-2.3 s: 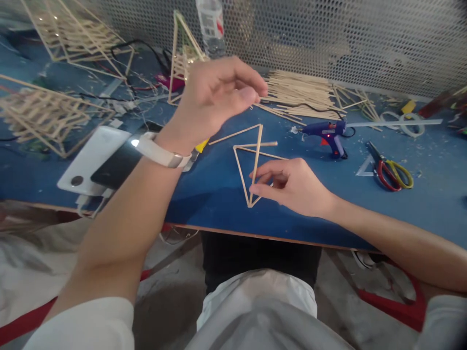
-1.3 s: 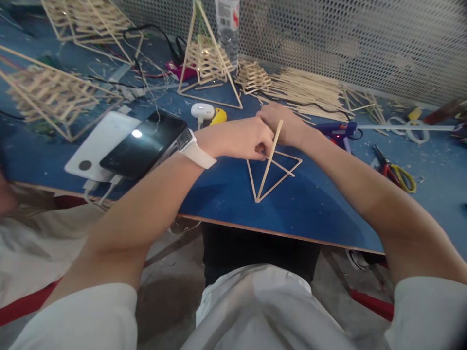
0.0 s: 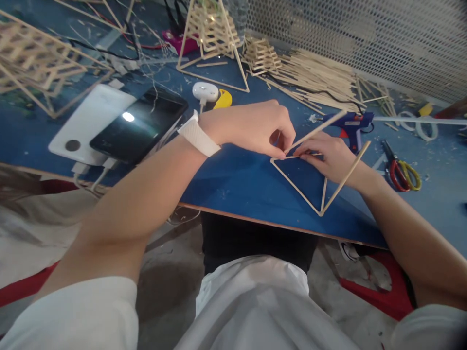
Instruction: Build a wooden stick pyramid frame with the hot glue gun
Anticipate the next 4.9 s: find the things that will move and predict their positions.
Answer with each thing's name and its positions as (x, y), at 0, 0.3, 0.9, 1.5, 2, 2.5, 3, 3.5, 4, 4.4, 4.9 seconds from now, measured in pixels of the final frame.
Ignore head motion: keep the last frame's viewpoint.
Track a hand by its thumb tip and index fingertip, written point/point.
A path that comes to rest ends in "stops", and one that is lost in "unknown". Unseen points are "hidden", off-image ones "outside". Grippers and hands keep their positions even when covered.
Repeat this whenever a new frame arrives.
single wooden stick: (314, 132) (319, 140) (325, 144) (326, 147) (326, 145) (326, 147) (325, 148) (324, 147) stops
left hand: (285, 155)/(279, 160) (289, 161)/(280, 161) (290, 161)/(283, 163) (293, 163)/(286, 164) (292, 162)/(284, 164) (290, 163)/(285, 165) (291, 161)/(284, 164) (286, 160)/(281, 162) (271, 163)/(270, 158) (269, 160)/(268, 160) (272, 157)/(268, 159)

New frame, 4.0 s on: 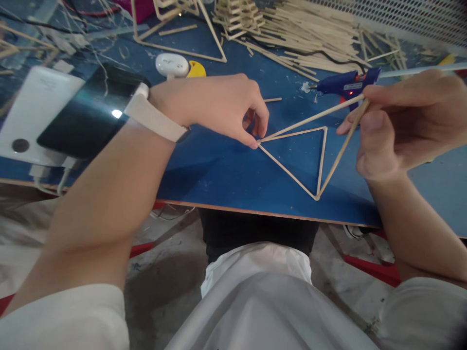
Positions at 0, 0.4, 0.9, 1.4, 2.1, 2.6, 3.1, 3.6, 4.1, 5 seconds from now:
left hand: (258, 145)/(258, 140) (256, 142)/(256, 143) (258, 138)/(255, 141) (259, 138)/(256, 138) (271, 134)/(263, 138) (265, 133)/(257, 132) (245, 136)/(243, 132) (251, 138)/(253, 140) (255, 141)/(258, 144) (261, 142)/(261, 143)
right hand: (360, 120)/(368, 86) (363, 111)/(363, 86) (358, 111)/(361, 83) stops

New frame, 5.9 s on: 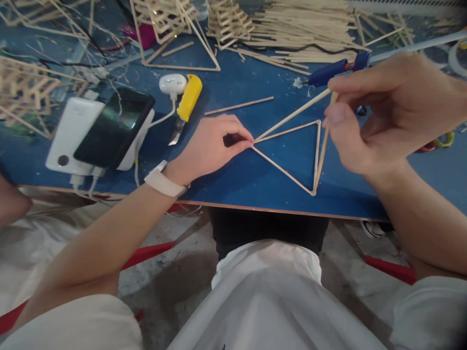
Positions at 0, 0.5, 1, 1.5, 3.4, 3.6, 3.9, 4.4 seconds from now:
right hand: (326, 114)/(324, 89) (337, 96)/(324, 81) (321, 101)/(321, 77) (329, 102)/(328, 80) unknown

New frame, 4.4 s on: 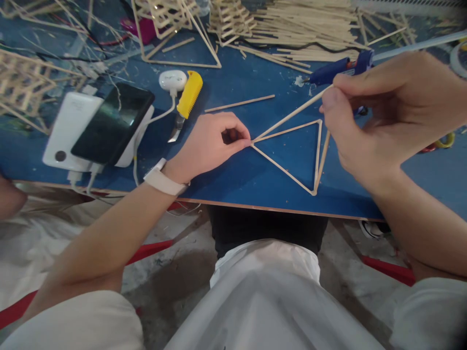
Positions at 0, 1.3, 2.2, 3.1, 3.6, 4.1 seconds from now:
left hand: (254, 141)/(249, 143) (253, 142)/(250, 144) (253, 143)/(250, 144) (252, 142)/(253, 145) (248, 145)/(253, 131) (253, 154)/(251, 156)

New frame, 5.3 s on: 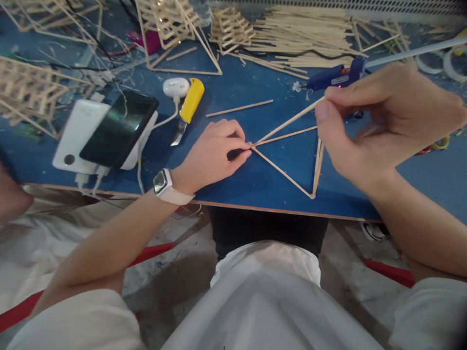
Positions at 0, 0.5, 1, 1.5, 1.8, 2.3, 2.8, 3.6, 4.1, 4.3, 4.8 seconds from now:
triangular wooden stick frame: (296, 157) (296, 157) (296, 158) (298, 165) (298, 169) (307, 170) (304, 174) (305, 175) stops
single wooden stick: (293, 120) (302, 116) (296, 119) (309, 123) (329, 140) (348, 148) (343, 161) (351, 161) (349, 171) stops
left hand: (249, 150)/(250, 152) (264, 147)/(265, 145) (259, 146)/(258, 147) (265, 144)/(268, 134) (274, 133)/(274, 131) (292, 129)/(288, 128) (292, 136)/(287, 130) (294, 141)/(288, 132) (290, 141)/(289, 131) (290, 142)/(289, 131) (294, 144)/(290, 136)
right hand: (318, 102)/(321, 106) (345, 98)/(332, 83) (272, 147)/(267, 141) (279, 138)/(280, 141) (276, 139)/(284, 137) (294, 130)/(284, 132) (286, 135)/(280, 137) (291, 131)/(288, 142) (290, 136)/(285, 142) (289, 139)/(287, 142) (286, 147)/(279, 141)

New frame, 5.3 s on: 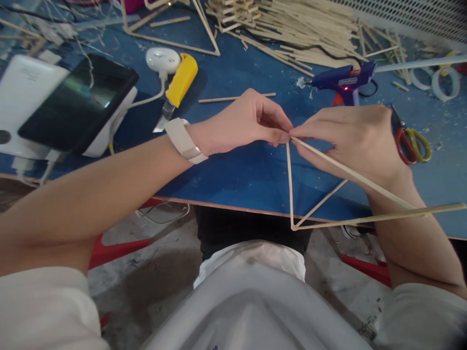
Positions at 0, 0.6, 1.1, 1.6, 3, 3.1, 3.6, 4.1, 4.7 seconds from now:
triangular wooden stick frame: (314, 182) (316, 177) (316, 173) (319, 177) (303, 184) (302, 182) (292, 176) (295, 179) (290, 179)
single wooden stick: (356, 176) (378, 160) (376, 163) (373, 179) (337, 199) (336, 186) (314, 162) (340, 157) (315, 165)
left hand: (296, 145)/(293, 134) (301, 137)/(296, 129) (308, 132)/(293, 126) (303, 141)/(290, 128) (301, 138)/(286, 124) (299, 139)/(285, 122) (304, 122)/(289, 121) stops
right hand: (300, 138)/(291, 144) (298, 131)/(301, 142) (289, 139)/(296, 128) (285, 135)/(295, 135) (288, 139)/(298, 133) (286, 138)/(297, 136) (285, 131)/(292, 128) (286, 127)/(293, 135) (286, 124)/(295, 128)

